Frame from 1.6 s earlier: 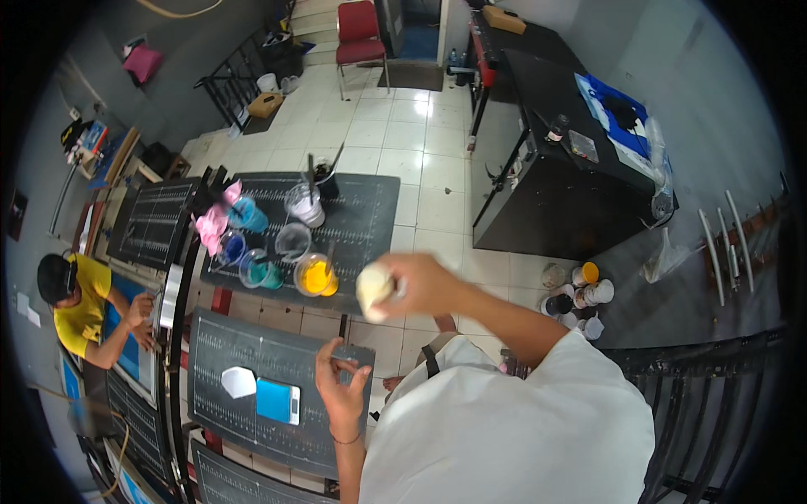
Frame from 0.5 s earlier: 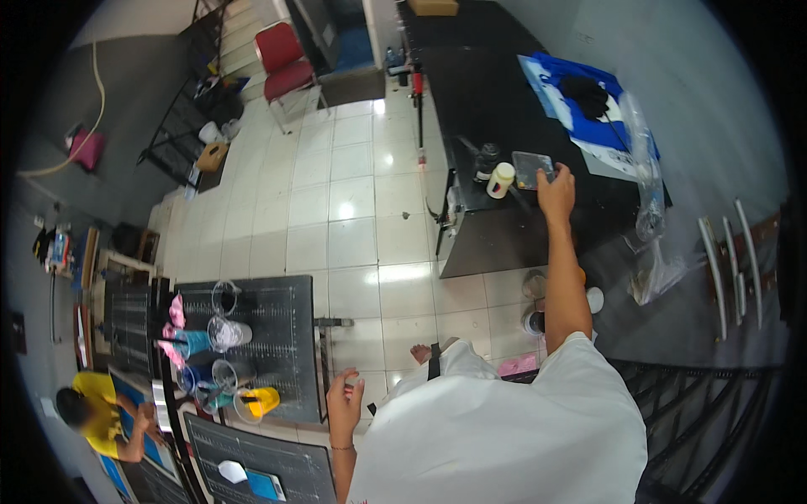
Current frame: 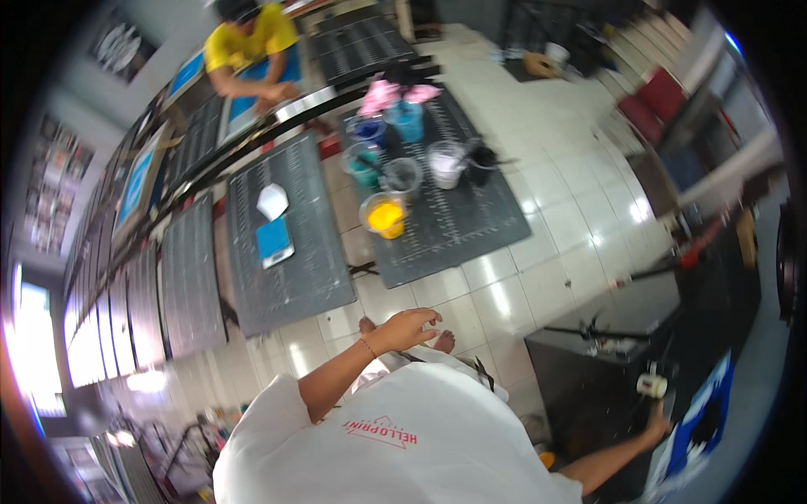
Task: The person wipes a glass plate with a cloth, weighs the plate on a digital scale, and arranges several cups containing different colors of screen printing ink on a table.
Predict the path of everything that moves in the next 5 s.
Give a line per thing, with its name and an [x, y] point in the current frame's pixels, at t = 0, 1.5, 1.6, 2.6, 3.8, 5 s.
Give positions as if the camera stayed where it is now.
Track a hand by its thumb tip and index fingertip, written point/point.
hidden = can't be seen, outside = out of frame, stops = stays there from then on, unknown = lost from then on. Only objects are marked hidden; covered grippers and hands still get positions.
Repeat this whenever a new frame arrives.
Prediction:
clear square plate: [667, 406] [242, 250] [241, 248] [245, 234] [227, 226] [227, 219]
left hand: [436, 333]/[438, 322] [278, 280]/[273, 265] [274, 276]/[270, 265] [278, 254]/[272, 239] [255, 244]/[260, 241] [216, 241]/[221, 240]
right hand: [658, 397]/[670, 420] [306, 271]/[335, 235] [304, 268]/[331, 231] [303, 228]/[304, 219] [288, 214]/[292, 213] [400, 76]/[420, 77]

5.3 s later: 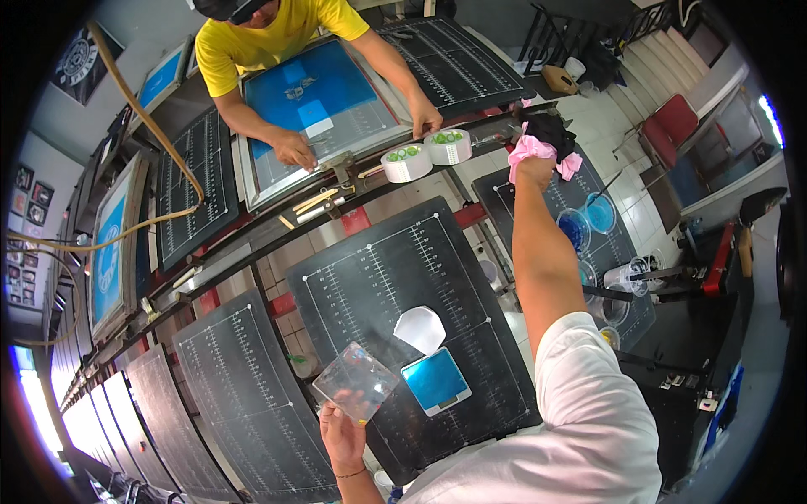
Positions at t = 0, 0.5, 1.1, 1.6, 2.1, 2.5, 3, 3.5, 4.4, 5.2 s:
clear square plate: [356, 383] [352, 389] [353, 388] [346, 388] [350, 387] [346, 387] [388, 459] [380, 464] [366, 473] [390, 439]
pink wiping cloth: [531, 150] [543, 148] [564, 150] [523, 153] [554, 120] [574, 91] outside outside [408, 503] [431, 473]
left hand: [336, 409]/[338, 402] [334, 415]/[335, 410] [333, 413]/[335, 408] [327, 412]/[330, 406] [330, 413]/[333, 407] [325, 416]/[327, 406] [356, 457]/[363, 433] [374, 476]/[378, 449] [361, 485]/[367, 473] [373, 461]/[393, 446]
right hand: [537, 153]/[547, 163] [579, 110]/[585, 116] [581, 127]/[583, 127] [536, 129]/[540, 130] [567, 85]/[567, 92] [583, 51]/[577, 55] [397, 484]/[384, 460] [424, 501]/[389, 471] [405, 445]/[399, 423] [452, 389]/[435, 377]

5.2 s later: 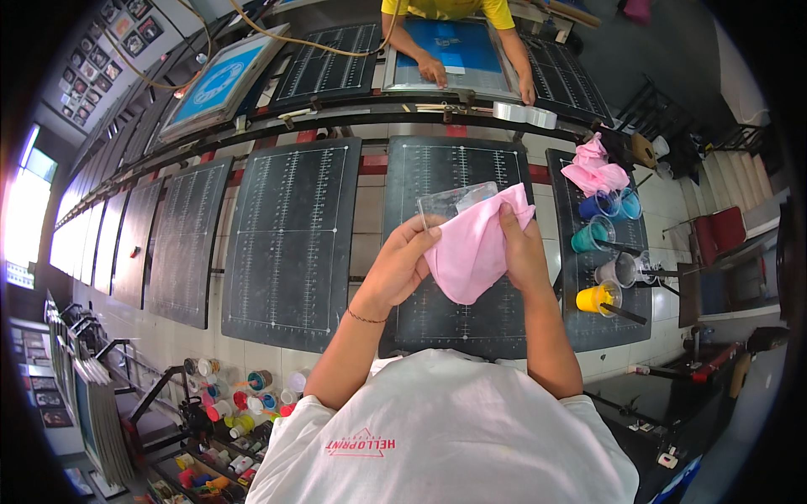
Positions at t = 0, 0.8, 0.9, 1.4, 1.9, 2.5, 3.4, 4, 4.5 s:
clear square plate: [454, 208] [445, 187] [447, 183] [448, 186] [443, 185] [453, 218] [454, 231] [461, 246] [456, 252]
pink wiping cloth: [475, 246] [490, 221] [490, 218] [489, 228] [499, 228] [499, 228] [500, 226] [499, 219] [491, 231]
left hand: [429, 226]/[448, 226] [432, 218]/[442, 197] [432, 213]/[442, 192] [431, 213]/[443, 193] [422, 205]/[438, 186] [441, 236]/[456, 225] [447, 243]/[458, 237] [449, 250]/[462, 244] [457, 259]/[467, 249]
right hand: [507, 205]/[491, 209] [459, 232]/[469, 199] [458, 229]/[470, 197] [471, 231]/[469, 214] [471, 227]/[468, 213] [479, 222]/[485, 202] [477, 233]/[487, 202] [492, 231]/[490, 208] [483, 229]/[495, 198]

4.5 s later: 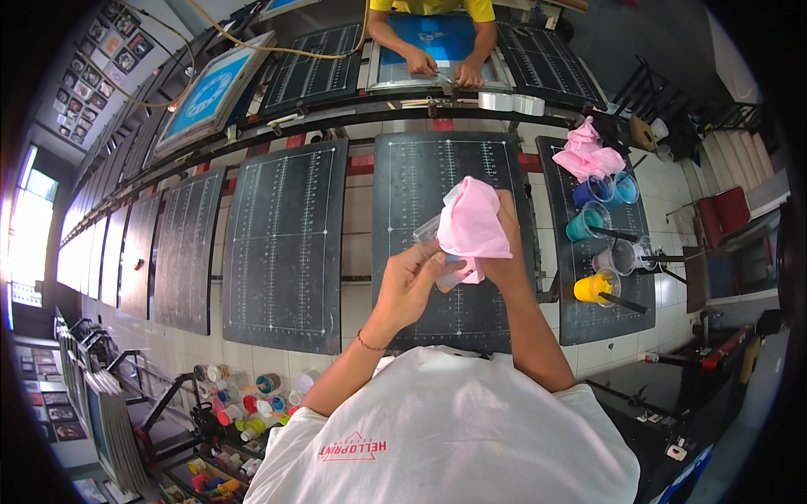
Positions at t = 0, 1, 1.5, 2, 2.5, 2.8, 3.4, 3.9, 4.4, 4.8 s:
clear square plate: [438, 247] [444, 239] [449, 270] [444, 277] [437, 270] [425, 254] [408, 223] [409, 200] [406, 206] [404, 222]
pink wiping cloth: [473, 224] [496, 236] [436, 202] [420, 230] [455, 246] [489, 213] [457, 202] [442, 237] [448, 234] [442, 257]
left hand: [438, 254]/[450, 243] [418, 250]/[440, 243] [431, 260]/[443, 262] [425, 261]/[437, 270] [412, 263]/[424, 270] [400, 250]/[414, 255] [394, 226]/[413, 224] [388, 217]/[408, 208] [382, 220]/[401, 214] [380, 224]/[398, 220]
right hand: [464, 223]/[475, 190] [516, 181]/[494, 190] [458, 229]/[443, 212] [451, 236]/[435, 219] [465, 232]/[460, 224] [499, 195]/[475, 193] [445, 238]/[442, 228] [440, 246]/[443, 239] [463, 200]/[458, 193] [450, 232]/[452, 234]

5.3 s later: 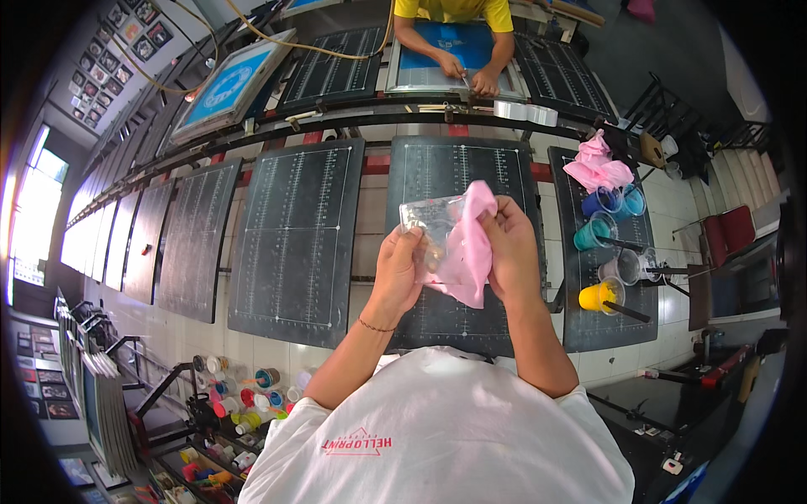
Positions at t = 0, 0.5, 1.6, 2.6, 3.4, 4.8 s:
clear square plate: [438, 238] [426, 220] [420, 218] [413, 220] [431, 210] [404, 216]
pink wiping cloth: [473, 246] [457, 271] [465, 239] [440, 242] [444, 266] [447, 254]
left hand: [412, 226]/[420, 233] [406, 217]/[413, 226] [394, 240]/[447, 210] [405, 247]/[458, 211] [447, 245]/[442, 219] [359, 209]/[449, 210]
right hand: [472, 212]/[475, 212] [472, 218]/[468, 222] [440, 287]/[441, 268] [431, 248]/[422, 231] [434, 231]/[434, 227] [457, 254]/[452, 245]

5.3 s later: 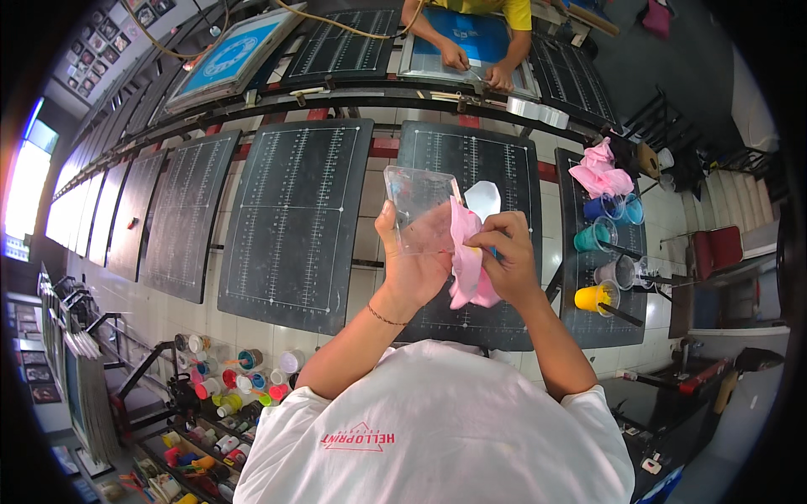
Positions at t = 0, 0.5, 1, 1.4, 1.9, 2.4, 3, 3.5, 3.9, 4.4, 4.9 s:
clear square plate: [421, 210] [451, 235] [460, 255] [472, 222] [467, 199] [455, 207] [467, 223] [460, 221] [457, 228] [465, 241] [450, 221]
pink wiping cloth: [468, 256] [481, 244] [471, 246] [484, 232] [509, 240] [487, 265] [490, 245] [481, 255] [482, 272] [487, 252] [481, 258]
left hand: [378, 200]/[463, 199] [434, 255]/[467, 208] [452, 261]/[482, 248] [481, 265]/[447, 197] [436, 239]/[429, 160] [472, 262]/[431, 158] [488, 277]/[455, 186] [482, 277]/[447, 181] [485, 291]/[444, 177] [480, 299]/[454, 187] [465, 280]/[454, 183]
right hand: [479, 246]/[472, 237] [478, 205]/[479, 203] [490, 222]/[494, 212] [487, 211]/[486, 199] [531, 203]/[504, 197] [503, 220]/[480, 215] [480, 222]/[485, 218] [475, 236]/[479, 221] [478, 272]/[475, 240] [481, 234]/[492, 217] [478, 231]/[481, 229]

